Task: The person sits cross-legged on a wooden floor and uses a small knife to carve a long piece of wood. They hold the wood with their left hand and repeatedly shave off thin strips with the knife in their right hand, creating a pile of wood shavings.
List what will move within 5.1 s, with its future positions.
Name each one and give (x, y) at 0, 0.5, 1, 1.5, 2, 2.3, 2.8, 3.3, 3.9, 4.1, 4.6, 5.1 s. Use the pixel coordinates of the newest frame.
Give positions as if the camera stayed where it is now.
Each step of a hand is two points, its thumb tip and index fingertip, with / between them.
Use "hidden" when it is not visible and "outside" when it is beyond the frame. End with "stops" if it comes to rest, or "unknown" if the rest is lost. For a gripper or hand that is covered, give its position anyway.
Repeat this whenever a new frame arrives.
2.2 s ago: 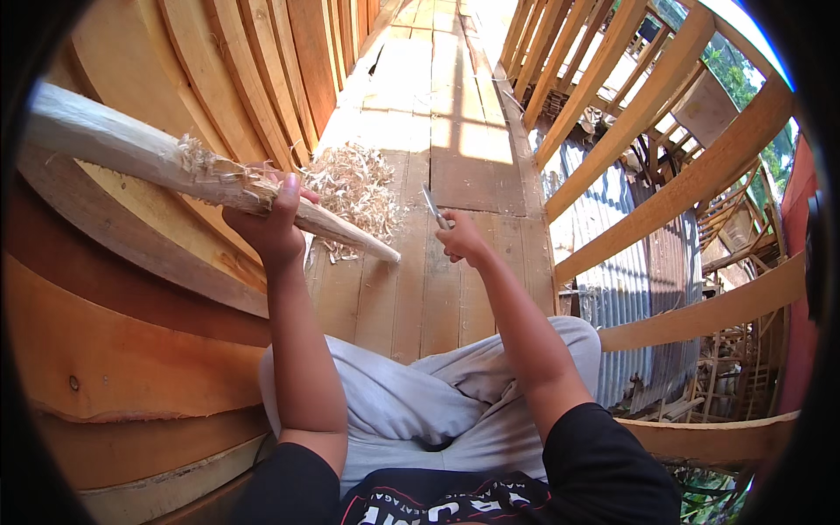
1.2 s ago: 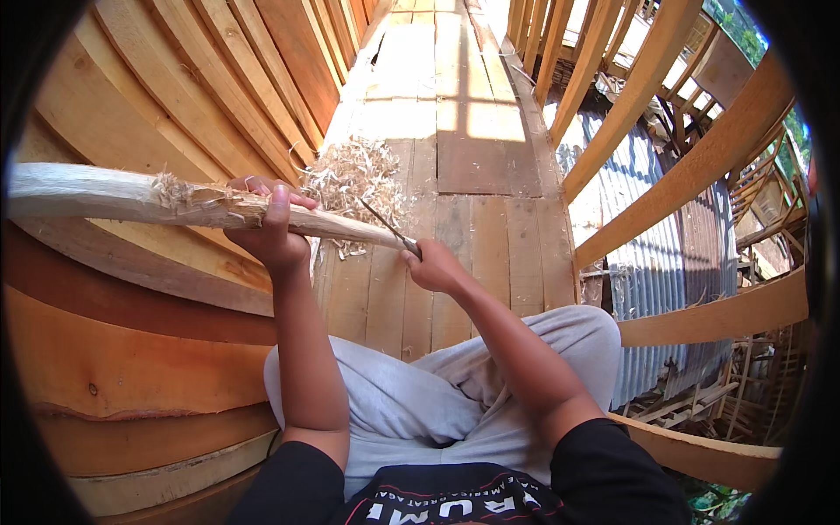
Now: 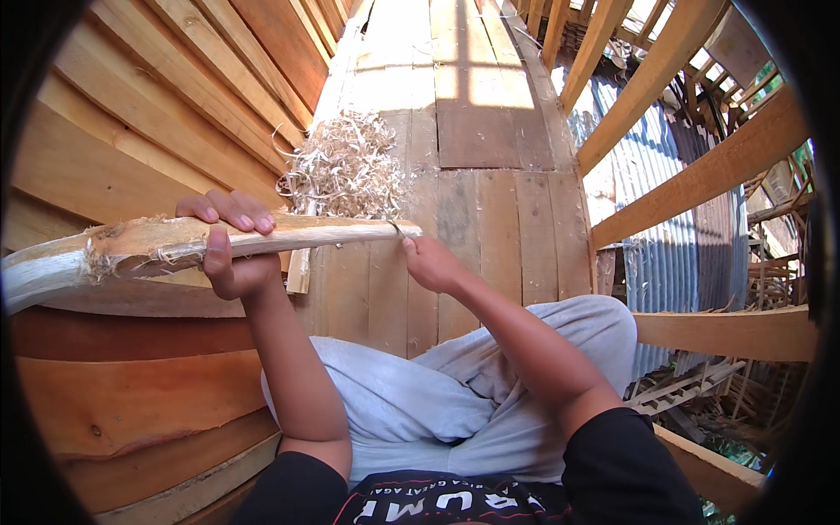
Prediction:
small knife: (398, 230) (367, 227) (388, 217) (393, 220) (397, 224) (394, 217) (398, 226) (400, 227) (414, 228) (394, 227) (364, 228) (373, 225)
left hand: (216, 236)/(209, 213) (217, 224)/(207, 211) (217, 209)/(206, 208) (209, 209)/(204, 208) (210, 209)/(205, 209) (212, 215)/(204, 209) (206, 212)/(202, 208) (215, 216)/(206, 211) (201, 215)/(201, 211) stops
right hand: (399, 239)/(410, 257) (385, 235)/(395, 255) (396, 235)/(406, 254) (404, 238)/(408, 255) (405, 235)/(410, 253) (405, 236)/(408, 256) (406, 237)/(410, 254) (402, 241)/(412, 263) (409, 240)/(416, 256) (400, 237)/(408, 260) (380, 237)/(392, 256) (387, 237)/(397, 255)

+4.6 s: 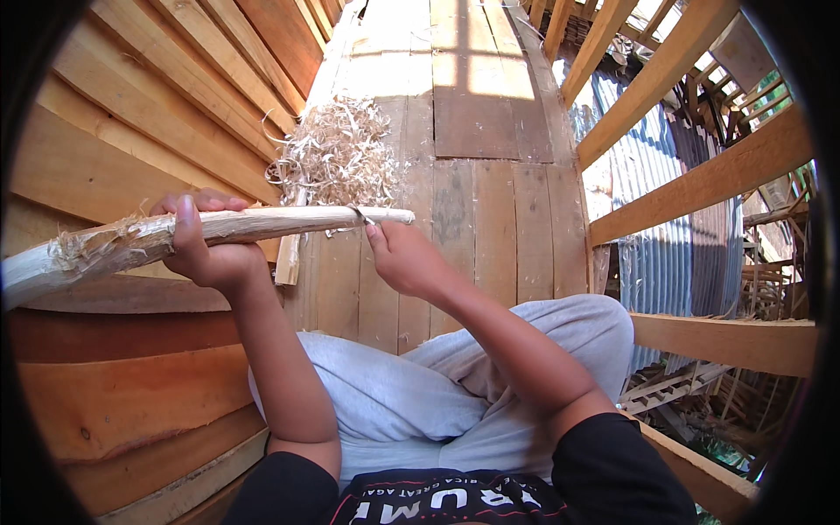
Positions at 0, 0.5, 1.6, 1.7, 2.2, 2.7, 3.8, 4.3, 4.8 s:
small knife: (361, 215) (370, 212) (383, 214) (362, 214) (400, 212) (397, 213) (386, 211) (376, 197) (397, 211)
right hand: (377, 225)/(389, 245) (385, 226)/(394, 245) (389, 227)/(400, 245) (379, 226)/(390, 246) (396, 221)/(402, 239) (405, 224)/(412, 241) (394, 226)/(400, 241) (389, 220)/(395, 237) (402, 225)/(409, 242)

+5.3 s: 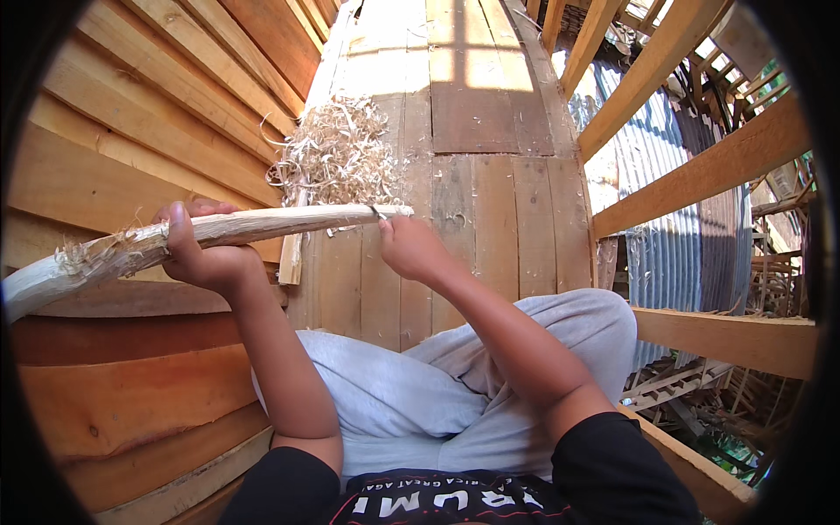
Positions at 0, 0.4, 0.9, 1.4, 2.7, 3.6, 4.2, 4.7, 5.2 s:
long carved wooden stick: (210, 230) (208, 233) (215, 227) (215, 226) (208, 230) (172, 259) (162, 272) (164, 268) (169, 263)
small knife: (375, 211) (382, 211) (398, 210) (409, 214) (423, 223) (458, 195) (506, 163) (449, 173) (432, 163)
left hand: (172, 206)/(187, 211) (175, 209)/(185, 211) (179, 203)/(188, 214) (183, 203)/(188, 207) (189, 202)/(193, 204) (138, 239)/(143, 236) (131, 250)/(135, 247) (135, 244)/(139, 244) (141, 237)/(144, 244)
right hand: (383, 221)/(392, 237) (388, 223)/(396, 238) (398, 219)/(404, 234) (413, 223)/(420, 240) (423, 235)/(436, 253) (485, 212)/(490, 205) (524, 184)/(532, 181) (466, 190)/(464, 177) (443, 192)/(443, 176)

